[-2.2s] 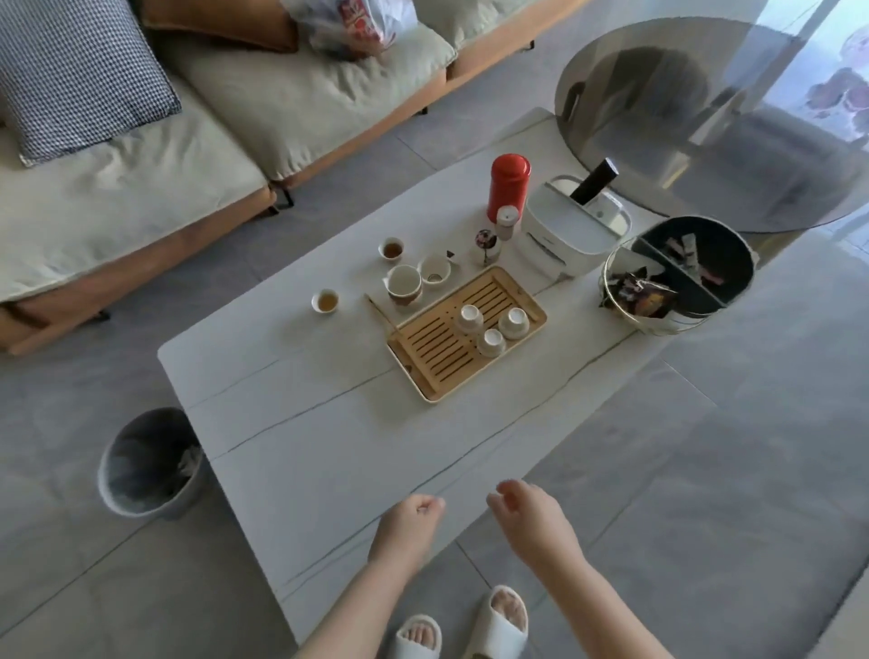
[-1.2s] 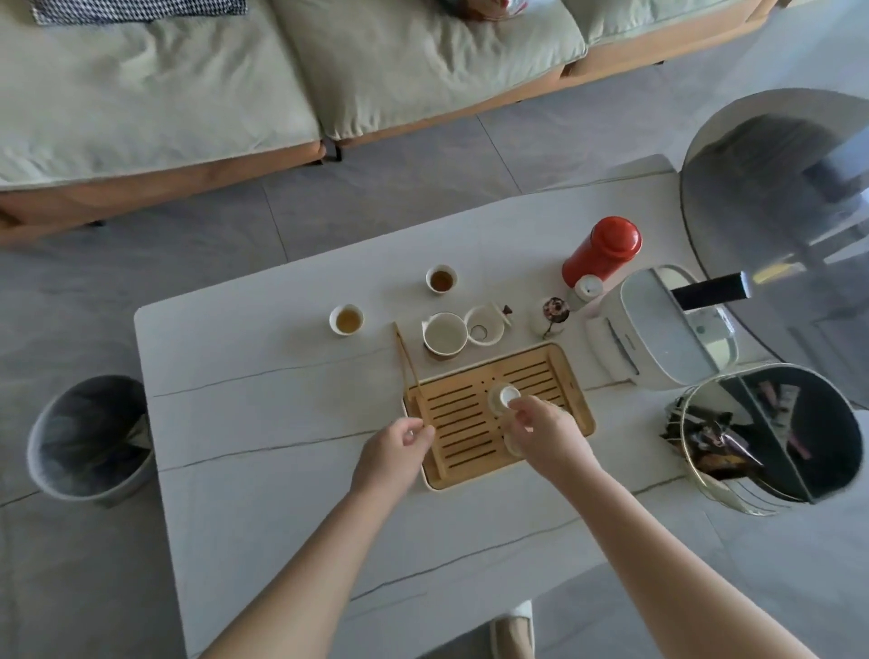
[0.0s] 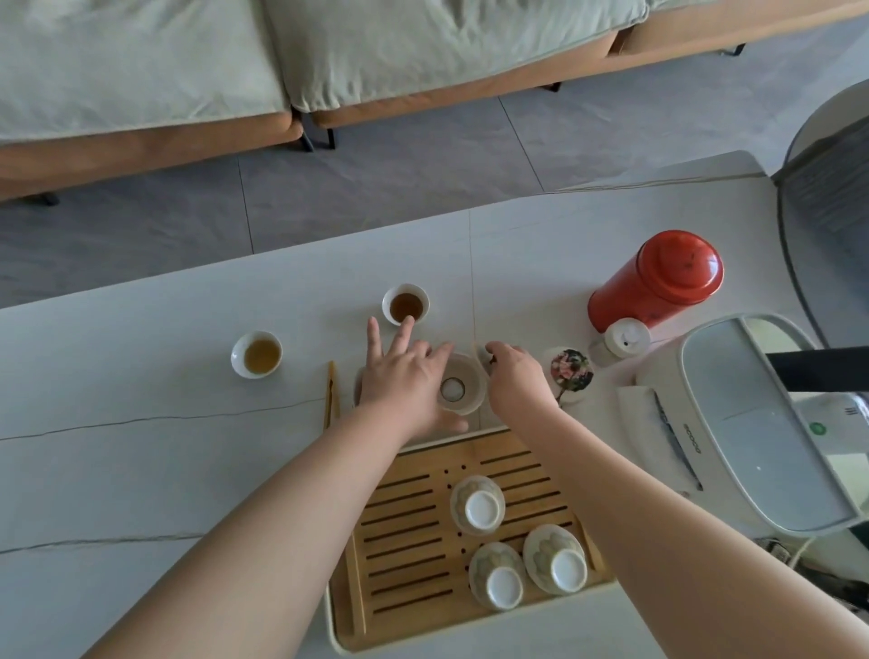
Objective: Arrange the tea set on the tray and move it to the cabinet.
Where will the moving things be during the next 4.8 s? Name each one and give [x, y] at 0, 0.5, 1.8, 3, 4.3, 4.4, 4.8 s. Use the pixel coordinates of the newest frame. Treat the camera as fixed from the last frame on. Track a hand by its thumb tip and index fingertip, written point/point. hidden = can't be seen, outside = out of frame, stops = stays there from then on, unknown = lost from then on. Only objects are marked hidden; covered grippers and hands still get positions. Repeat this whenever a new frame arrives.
ceramic teapot: [367, 387] [367, 387] [367, 387] [374, 411] [380, 436] [379, 456] [384, 518]
white tea strainer cup: [458, 385] [457, 386] [383, 393] hidden hidden hidden hidden
blue patterned teapot lid: [483, 357] [485, 364] [456, 366] [383, 394] [382, 420] [380, 443] [384, 510]
left hand: [473, 414]/[450, 330] [470, 412]/[453, 334] [404, 424]/[366, 347] [359, 443]/[351, 380] [313, 418]/[348, 404] [312, 443]/[342, 428] [320, 509]/[347, 500]
right hand: [501, 372]/[489, 350] [498, 358]/[489, 347] [456, 363]/[461, 338] [382, 389]/[380, 372] [401, 416]/[405, 388] [401, 438]/[400, 405] [399, 502]/[399, 470]

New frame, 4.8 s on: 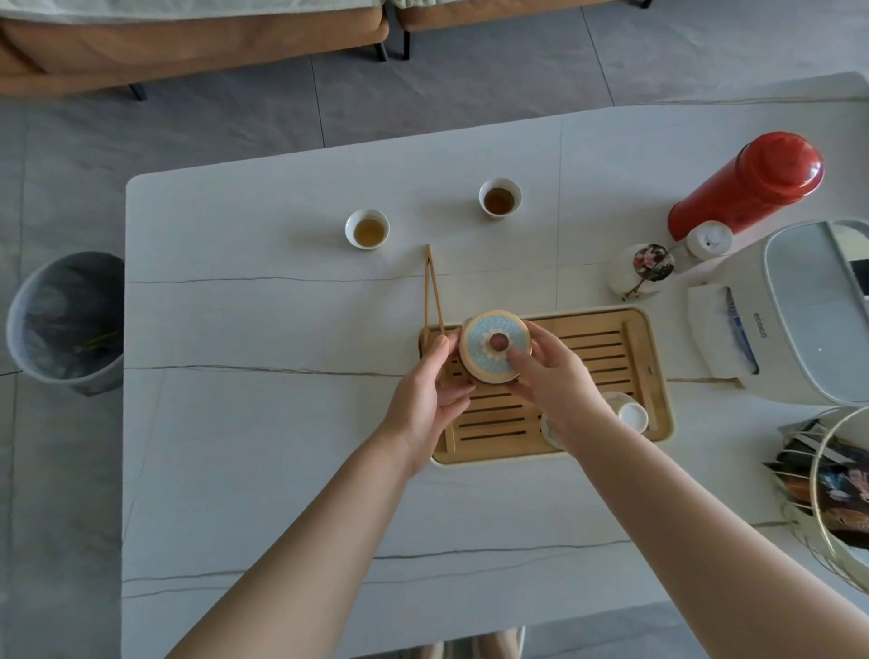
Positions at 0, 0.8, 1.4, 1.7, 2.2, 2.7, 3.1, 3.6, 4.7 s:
bamboo tea tongs: [432, 295] [432, 295] [435, 294] [433, 296] [417, 320] [441, 426] [441, 384] stops
white floral tea jar: [641, 269] [641, 269] [637, 268] [620, 265] [582, 272] [565, 393] [509, 428] [501, 422] [500, 417]
left hand: [448, 335]/[470, 330] [419, 308]/[414, 301] [447, 275]/[424, 255] [444, 281]/[421, 253] [427, 296]/[399, 287] [443, 378]/[423, 381] [450, 359]/[428, 364] [443, 395]/[428, 385] [432, 367]/[407, 359]
right hand: [508, 340]/[506, 319] [532, 314]/[538, 287] [620, 287]/[640, 237] [611, 282]/[621, 237] [568, 293]/[589, 230] [546, 427]/[579, 367] [494, 458]/[520, 400] [485, 451]/[511, 396] [651, 356]/[673, 343]

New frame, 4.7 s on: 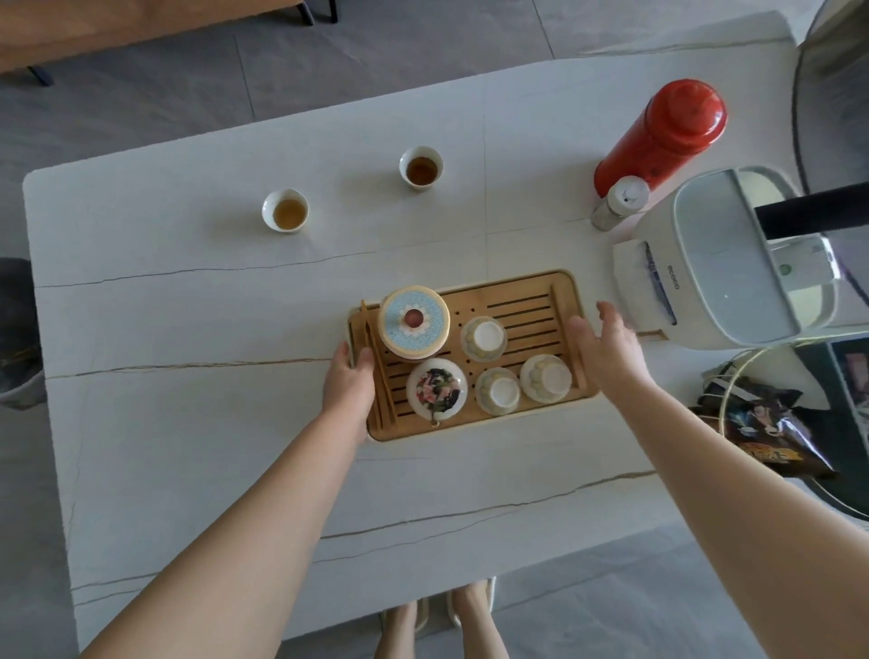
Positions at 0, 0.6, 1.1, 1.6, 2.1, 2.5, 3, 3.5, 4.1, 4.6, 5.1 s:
ceramic teapot: [414, 327] [416, 337] [450, 369] [710, 547] outside outside outside outside outside outside outside
blue patterned teapot lid: [414, 321] [419, 330] [456, 365] [753, 569] outside outside outside outside outside outside outside
bamboo tea tongs: [376, 364] [376, 370] [385, 400] [539, 496] outside outside outside outside outside outside outside
white floral tea jar: [437, 389] [436, 400] [453, 450] [600, 610] outside outside outside outside outside outside outside
bamboo tea tray with cups: [472, 355] [479, 363] [516, 414] [685, 597] outside outside outside outside outside outside outside
left hand: [363, 345]/[341, 339] [368, 348]/[361, 338] [378, 369]/[384, 355] [582, 471]/[592, 452] outside outside outside outside outside outside outside
right hand: [575, 315]/[599, 301] [584, 328]/[592, 324] [661, 408]/[650, 394] outside outside outside outside outside outside outside outside

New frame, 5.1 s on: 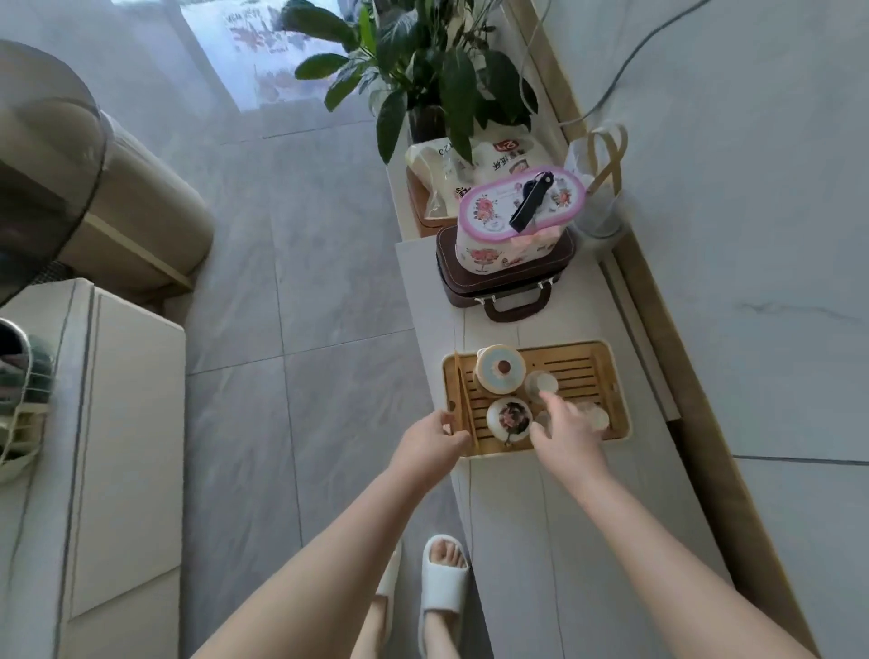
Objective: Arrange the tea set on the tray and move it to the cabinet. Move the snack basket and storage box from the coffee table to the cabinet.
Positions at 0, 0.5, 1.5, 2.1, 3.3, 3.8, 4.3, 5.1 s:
green and gold snack basket: [22, 401] [22, 401] [22, 401] [22, 401] [43, 408] [210, 441] [450, 532] [591, 530]
left hand: [469, 430]/[455, 413] [257, 533]/[253, 523] outside outside outside [60, 558]/[55, 508] [328, 608]/[319, 545] [495, 567]/[486, 518]
right hand: [534, 420]/[539, 387] [315, 498]/[323, 458] outside outside/[14, 404] [49, 444]/[83, 399] [221, 515]/[262, 473] [472, 634]/[508, 598] [613, 617]/[650, 605]

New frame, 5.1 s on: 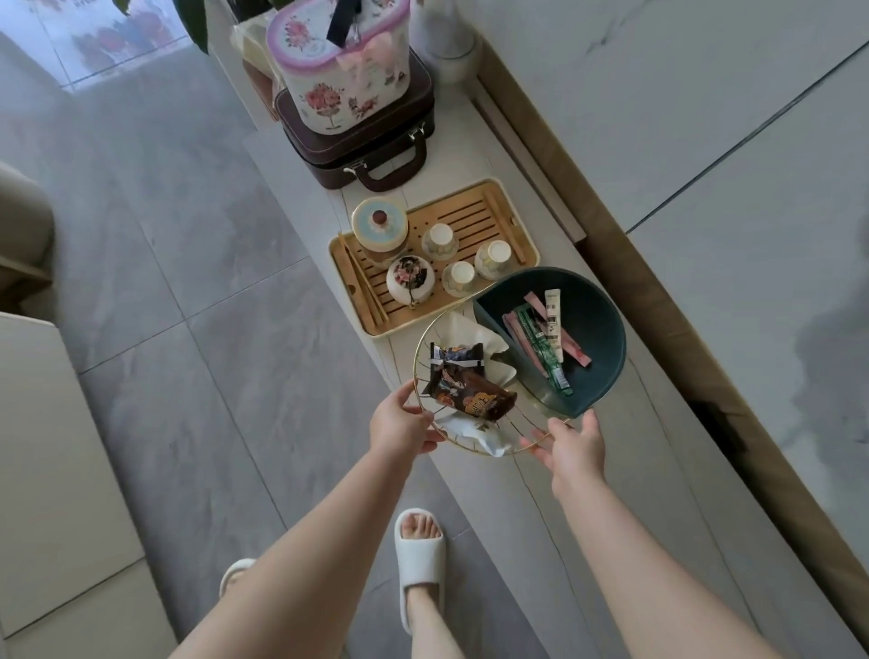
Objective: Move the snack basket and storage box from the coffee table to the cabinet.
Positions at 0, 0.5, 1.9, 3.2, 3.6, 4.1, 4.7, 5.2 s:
white storage box with remotes: outside outside outside outside outside outside outside [142, 495]
left hand: [426, 418]/[410, 380] [422, 404]/[403, 367] outside outside outside outside outside [5, 600]/outside
right hand: [551, 424]/[585, 405] [530, 424]/[571, 408] outside outside outside outside outside [206, 566]/[248, 480]

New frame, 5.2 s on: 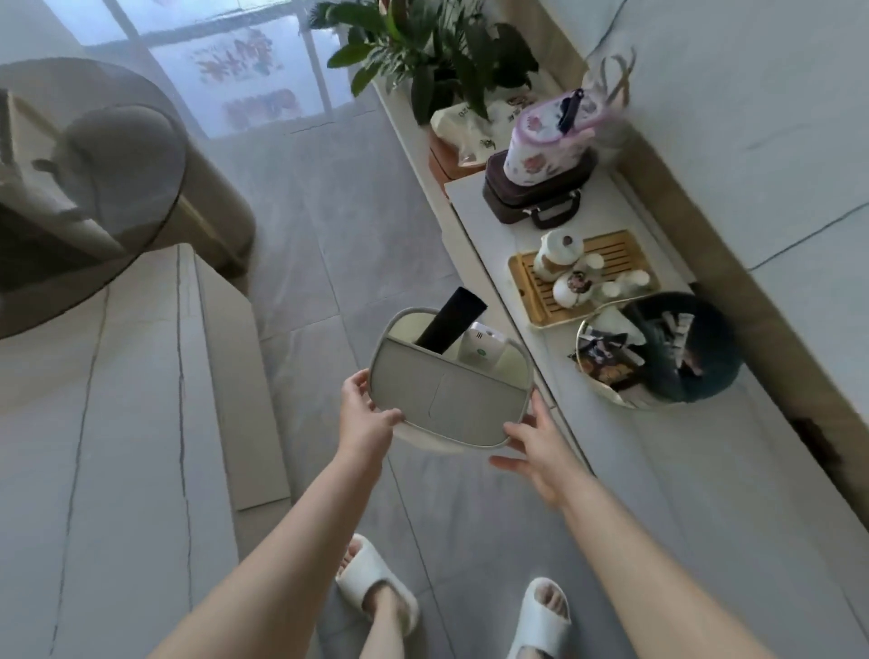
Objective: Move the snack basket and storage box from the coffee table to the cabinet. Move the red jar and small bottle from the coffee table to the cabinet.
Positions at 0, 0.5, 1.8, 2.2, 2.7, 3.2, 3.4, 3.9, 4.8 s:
white storage box with remotes: [451, 380] [679, 460] [734, 470] [736, 470] [736, 470] hidden hidden hidden hidden
left hand: [398, 415]/[371, 371] [624, 491]/[592, 427] [715, 496]/[697, 488] [666, 509]/[655, 514] [446, 560]/[442, 564] outside outside [19, 633]/[32, 633] outside
right hand: [504, 424]/[522, 380] [744, 507]/[748, 456] [783, 481]/[802, 455] [722, 517]/[711, 502] [485, 549]/[484, 539] [195, 642]/[205, 622] [109, 644]/[125, 623] [33, 553]/[50, 542] outside

